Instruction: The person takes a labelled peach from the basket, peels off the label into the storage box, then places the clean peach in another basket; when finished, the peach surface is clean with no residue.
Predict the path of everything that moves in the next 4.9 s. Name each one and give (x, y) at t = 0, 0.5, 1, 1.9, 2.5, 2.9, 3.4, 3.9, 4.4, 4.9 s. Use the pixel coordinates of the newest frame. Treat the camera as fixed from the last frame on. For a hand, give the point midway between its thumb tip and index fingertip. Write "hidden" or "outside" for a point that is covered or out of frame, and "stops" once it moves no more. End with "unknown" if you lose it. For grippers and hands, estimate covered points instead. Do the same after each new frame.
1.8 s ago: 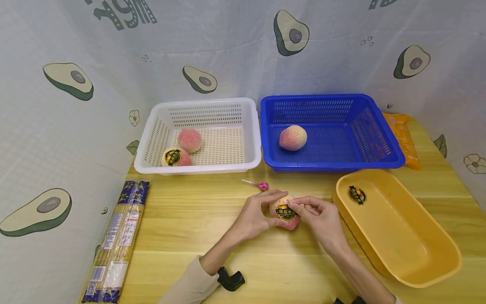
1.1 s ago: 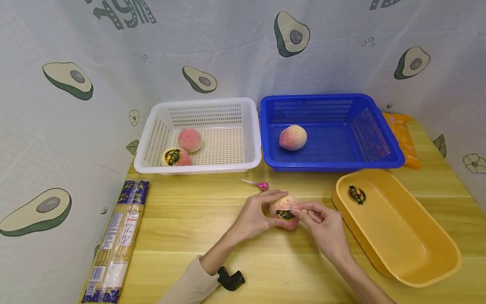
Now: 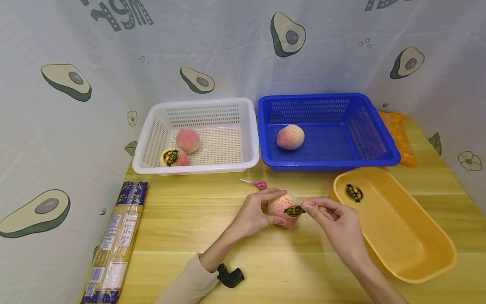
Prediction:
pink and yellow peach: (284, 210) (284, 210) (285, 211) (284, 210) (285, 210) (285, 210) (284, 210) (302, 205) (325, 131) (328, 132)
round black and yellow label: (295, 210) (334, 200) (372, 205) (355, 215) stops
left hand: (295, 208) (295, 208) (295, 208) (295, 208) (295, 208) (295, 207) (295, 208) (311, 202) (338, 126) (343, 124)
right hand: (314, 207) (357, 194) (392, 198) (406, 163) (399, 144) (399, 147) (406, 152) stops

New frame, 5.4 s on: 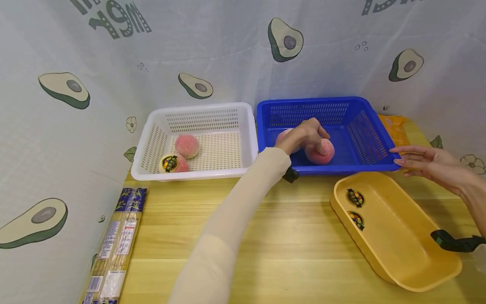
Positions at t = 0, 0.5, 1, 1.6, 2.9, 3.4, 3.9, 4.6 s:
pink and yellow peach: (320, 151) (317, 153) (314, 154) (312, 156) (304, 157) stops
left hand: (335, 146) (331, 147) (330, 147) (330, 148) (157, 150) (148, 164) stops
right hand: (406, 157) (405, 157) (406, 157) (405, 157) (403, 157) (404, 157) (405, 157) (338, 115)

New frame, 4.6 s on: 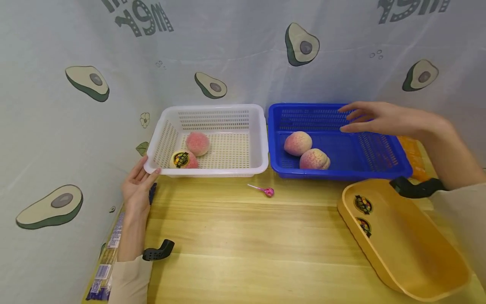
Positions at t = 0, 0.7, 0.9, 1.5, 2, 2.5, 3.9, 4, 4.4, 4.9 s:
pink and yellow peach: (197, 144) (197, 144) (197, 144) (197, 144) (199, 144) (201, 144) (223, 122) (231, 127) (256, 160) (276, 202)
round black and yellow label: hidden hidden hidden hidden hidden hidden (213, 107) (224, 111) (250, 144) (270, 188)
right hand: (351, 120) (216, 115) (208, 123) (198, 138) (200, 140) (201, 138) (234, 114) (244, 121) (271, 158) (289, 204)

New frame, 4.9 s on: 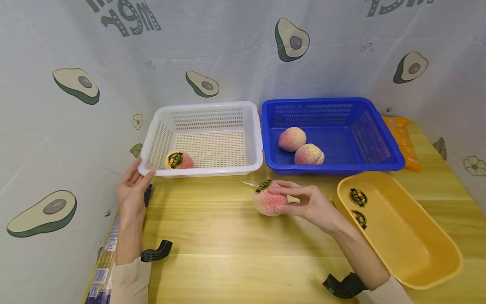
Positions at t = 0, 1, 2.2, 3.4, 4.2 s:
pink and yellow peach: (270, 199) (273, 212) (278, 216) (282, 222) (282, 223)
round black and yellow label: (264, 186) (265, 202) (276, 207) (282, 215) (284, 216)
left hand: (155, 164) (153, 164) (277, 214) (284, 219) (286, 219)
right hand: (283, 201) (286, 218) (295, 225) (297, 209) (298, 211)

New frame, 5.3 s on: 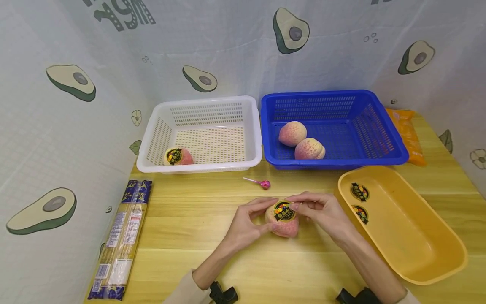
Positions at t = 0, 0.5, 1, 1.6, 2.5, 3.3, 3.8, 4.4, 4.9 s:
pink and yellow peach: (282, 220) (282, 220) (282, 220) (283, 219) (282, 219) (282, 219) (282, 220) (282, 220) (319, 156)
round black and yellow label: (284, 212) (315, 203) (390, 208) (381, 226) stops
left hand: (288, 215) (287, 216) (287, 216) (287, 215) (288, 215) (288, 214) (289, 213) (292, 214) (329, 149)
right hand: (299, 205) (333, 197) (406, 202) (404, 209) (430, 134) (404, 138) stops

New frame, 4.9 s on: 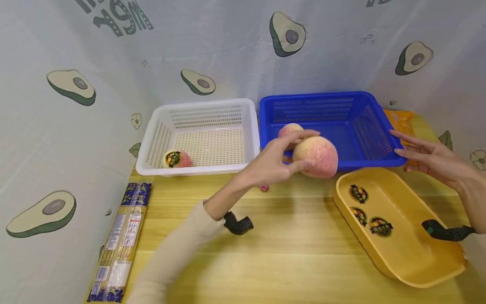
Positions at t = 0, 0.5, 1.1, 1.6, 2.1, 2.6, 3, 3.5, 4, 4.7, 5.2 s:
pink and yellow peach: (316, 157) (332, 113) (329, 140) (328, 140) stops
left hand: (326, 151) (346, 104) (342, 133) (339, 134) (340, 134) (338, 131) (341, 105) (211, 73) (137, 141) (147, 157) (148, 159)
right hand: (405, 141) (407, 143) (406, 143) (407, 143) (407, 143) (406, 143) (406, 143) (406, 143) (405, 144) (405, 144) (412, 126)

